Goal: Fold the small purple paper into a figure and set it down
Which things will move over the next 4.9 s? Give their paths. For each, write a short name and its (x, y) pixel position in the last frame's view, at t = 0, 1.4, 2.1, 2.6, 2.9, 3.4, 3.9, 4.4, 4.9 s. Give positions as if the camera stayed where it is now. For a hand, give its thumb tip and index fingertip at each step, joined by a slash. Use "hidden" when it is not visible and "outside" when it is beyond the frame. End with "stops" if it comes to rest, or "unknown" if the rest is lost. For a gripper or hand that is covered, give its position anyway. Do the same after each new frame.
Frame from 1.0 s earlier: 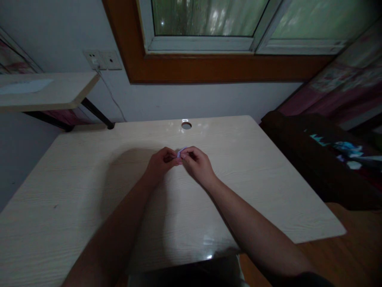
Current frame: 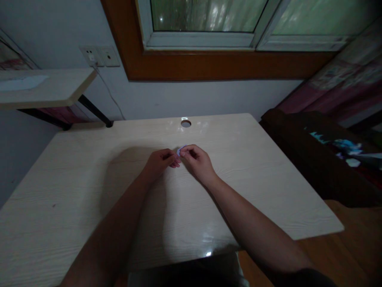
right hand: (182, 154)/(181, 152) (181, 155)/(182, 152) (181, 155)/(182, 153) (182, 153)/(182, 149) (182, 155)/(184, 149) (182, 155)/(184, 150) (181, 155)/(184, 151) (182, 155)/(187, 144) (182, 155)/(187, 144)

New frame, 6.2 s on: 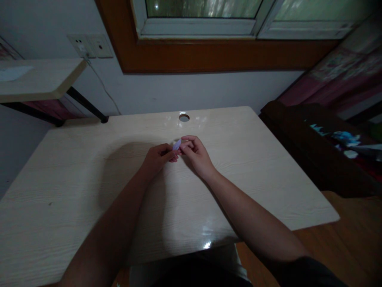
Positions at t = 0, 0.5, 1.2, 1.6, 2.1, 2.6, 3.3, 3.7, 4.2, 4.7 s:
small purple paper: (177, 145) (178, 145) (177, 147) (177, 146) (179, 145) (185, 140) (180, 146) stops
right hand: (183, 146)/(184, 140) (180, 149)/(184, 140) (182, 148)/(185, 142) (182, 147)/(185, 138) (181, 148)/(188, 140) (190, 141)/(198, 136) (179, 150)/(184, 140) (181, 148)/(188, 137) (182, 146)/(187, 136) (180, 150)/(184, 142)

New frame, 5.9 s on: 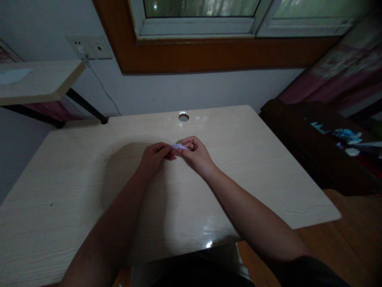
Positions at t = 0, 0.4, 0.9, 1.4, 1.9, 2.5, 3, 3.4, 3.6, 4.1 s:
small purple paper: (179, 147) (180, 146) (180, 148) (177, 145) (177, 145) (180, 143) (177, 147) (174, 156) (174, 153) (172, 147)
left hand: (172, 148)/(173, 151) (168, 146)/(171, 148) (178, 151)/(173, 152) (175, 147)/(171, 151) (174, 147)/(172, 151) (179, 154)/(179, 158) (170, 145)/(169, 148) (175, 150)/(173, 146) (174, 150)/(172, 145) (168, 144)/(164, 143)
right hand: (178, 151)/(184, 144) (179, 150)/(184, 143) (177, 152)/(181, 142) (180, 149)/(184, 139) (178, 150)/(181, 138) (183, 146)/(189, 136) (180, 148)/(186, 138) (177, 157)/(180, 144) (178, 155)/(181, 142) (175, 153)/(175, 149)

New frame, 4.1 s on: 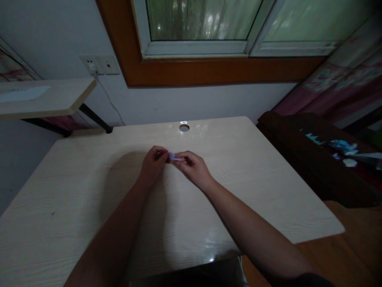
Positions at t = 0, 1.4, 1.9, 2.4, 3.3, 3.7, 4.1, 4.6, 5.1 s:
left hand: (170, 154)/(166, 153) (174, 160)/(172, 159) stops

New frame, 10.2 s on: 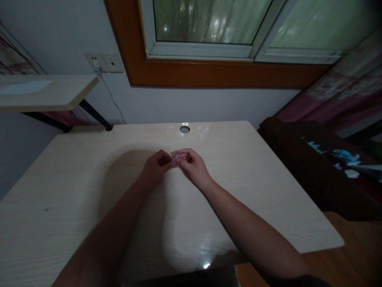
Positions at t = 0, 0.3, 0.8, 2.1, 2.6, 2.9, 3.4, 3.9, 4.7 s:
left hand: (176, 164)/(170, 162) (176, 165)/(170, 163) (176, 165)/(170, 163) (175, 162)/(174, 166) stops

